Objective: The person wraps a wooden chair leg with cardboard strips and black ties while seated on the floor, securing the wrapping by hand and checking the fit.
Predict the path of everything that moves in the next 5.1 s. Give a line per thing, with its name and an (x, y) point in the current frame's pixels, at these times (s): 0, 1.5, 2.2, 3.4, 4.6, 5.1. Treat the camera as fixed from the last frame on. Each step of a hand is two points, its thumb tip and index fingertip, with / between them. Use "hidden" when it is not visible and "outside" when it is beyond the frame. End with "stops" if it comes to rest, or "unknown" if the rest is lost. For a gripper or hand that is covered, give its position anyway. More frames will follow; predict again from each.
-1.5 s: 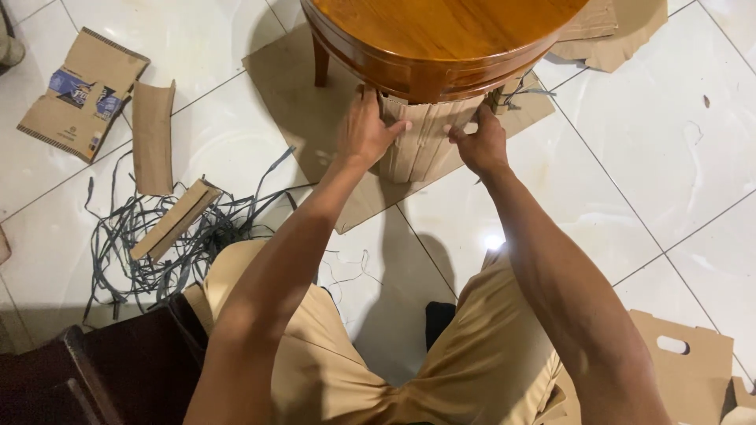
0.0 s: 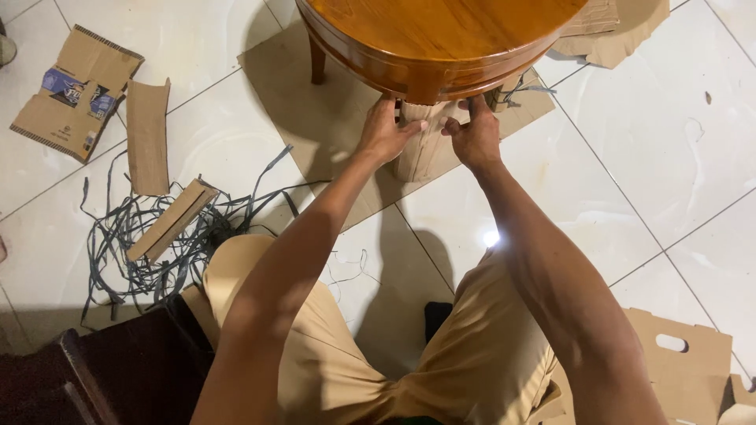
creased brown cardboard wrap: (423, 142) (413, 138) (409, 136) (408, 149) (422, 159) (419, 159)
left hand: (423, 127)/(403, 93) (415, 133)/(405, 104) (419, 144)/(405, 115) (427, 177)/(408, 156) (417, 139)/(403, 113) (415, 143)/(398, 121)
right hand: (445, 119)/(460, 97) (410, 127)/(436, 98) (397, 123)/(421, 92) (395, 140)/(407, 107) (411, 140)/(430, 136) (442, 131)/(438, 135)

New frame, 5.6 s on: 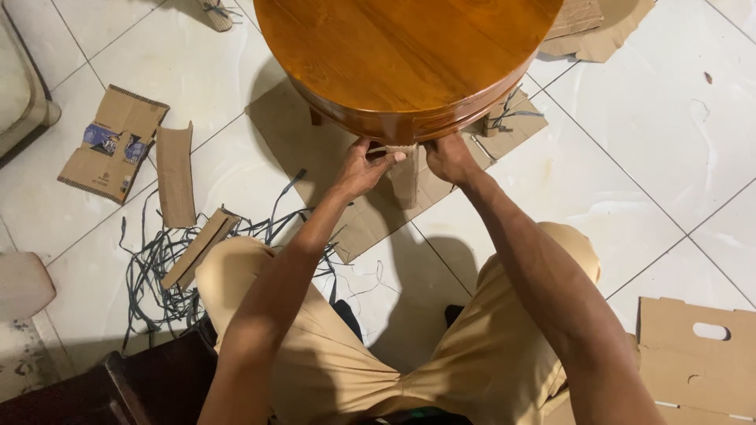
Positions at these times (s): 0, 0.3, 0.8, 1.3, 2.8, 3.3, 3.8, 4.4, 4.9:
short black tie: (378, 152) (387, 153) (402, 153) (419, 154) (405, 171) (397, 171) (398, 170) (399, 161) (400, 159)
left hand: (401, 159)/(385, 138) (404, 167)/(380, 142) (406, 162)/(380, 164) (389, 170)/(379, 182) (403, 182)/(395, 189) (391, 162)/(395, 167) (389, 167)/(392, 183) (368, 168)/(367, 169) (362, 159)/(366, 162)
right hand: (423, 142)/(420, 142) (427, 141)/(413, 142) (424, 145)/(424, 149) (423, 173)/(422, 168) (396, 179)/(393, 180) (401, 180)/(398, 184) (412, 179)/(403, 179) (436, 158)/(428, 160) (438, 139)/(431, 146)

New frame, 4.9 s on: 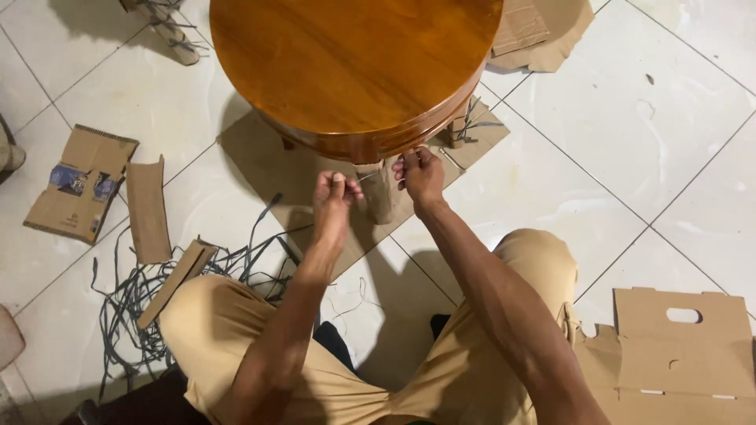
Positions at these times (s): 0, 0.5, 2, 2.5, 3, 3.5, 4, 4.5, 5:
left hand: (337, 175)/(341, 178) (370, 185)/(372, 187) (379, 178)/(380, 177) (379, 172)/(380, 173) (380, 175)/(381, 174) (379, 173)/(381, 174) (382, 173)/(383, 173) (382, 172)/(379, 170) (379, 173)/(371, 171)
right hand: (409, 151)/(402, 158) (413, 149)/(403, 153) (387, 168)/(384, 172) (382, 187)/(377, 191) (383, 185)/(380, 186) (379, 185)/(377, 189) (385, 174)/(381, 179) stops

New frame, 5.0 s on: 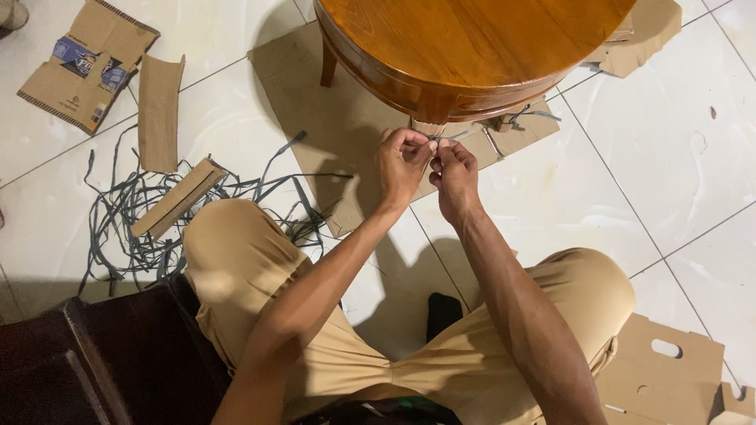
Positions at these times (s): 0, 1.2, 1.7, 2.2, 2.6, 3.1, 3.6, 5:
left hand: (434, 143)/(427, 139) (424, 140)/(421, 140) (408, 139)/(407, 130) (406, 141)/(403, 129) (397, 135)/(393, 119) (388, 134)/(380, 117) (388, 133)/(380, 116) (298, 146)/(284, 131)
right hand: (441, 141)/(436, 148) (458, 131)/(455, 137) (474, 146)/(476, 145) (486, 144)/(488, 139) (487, 143)/(490, 136) (488, 141)/(491, 134) (488, 141)/(491, 132) (512, 137)/(552, 103)

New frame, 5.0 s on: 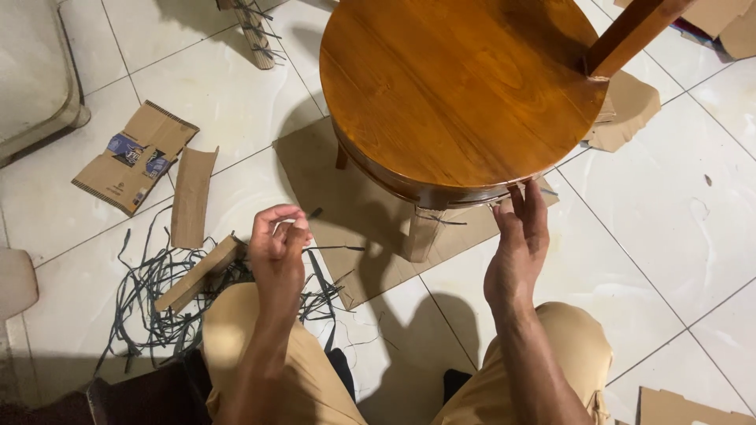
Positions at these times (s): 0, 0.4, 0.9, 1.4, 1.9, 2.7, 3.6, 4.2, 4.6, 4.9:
left hand: (306, 221)/(295, 209) (297, 229)/(287, 218) (298, 226)/(286, 215) (302, 226)/(291, 214) (340, 221)/(330, 195) (432, 1)/outside (249, 215)/(241, 207) (254, 276)/(253, 270) (241, 275)/(245, 269) (250, 266)/(259, 255)
right hand: (497, 209)/(532, 177) (495, 208)/(532, 175) (494, 212)/(538, 186) (494, 207)/(532, 175) (498, 203)/(537, 177) (539, 169)/(573, 143) (506, 294)/(499, 269) (387, 337)/(392, 308) (378, 334)/(381, 305) (388, 334)/(392, 309)

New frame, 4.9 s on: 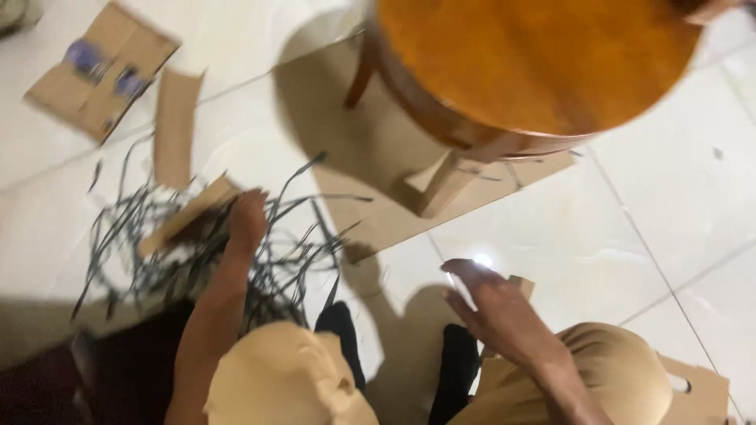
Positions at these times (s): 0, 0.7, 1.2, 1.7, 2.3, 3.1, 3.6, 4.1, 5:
black tie strip: hidden hidden hidden hidden hidden hidden (136, 189) (290, 259) (312, 267)
left hand: (258, 205)/(268, 194) (265, 220)/(257, 205) (251, 233)/(246, 220) (253, 255)/(240, 253) (241, 253)/(231, 252) (208, 255)/(200, 247) (84, 177)/(53, 158) (292, 260)/(297, 238) (334, 277)/(319, 239)
right hand: (447, 293)/(446, 266) (470, 311)/(471, 283) (489, 323)/(488, 296) (493, 334)/(491, 305) (488, 328)/(487, 299) (493, 354)/(489, 326) (489, 378)/(486, 340) (502, 351)/(504, 318) (503, 357)/(501, 322)

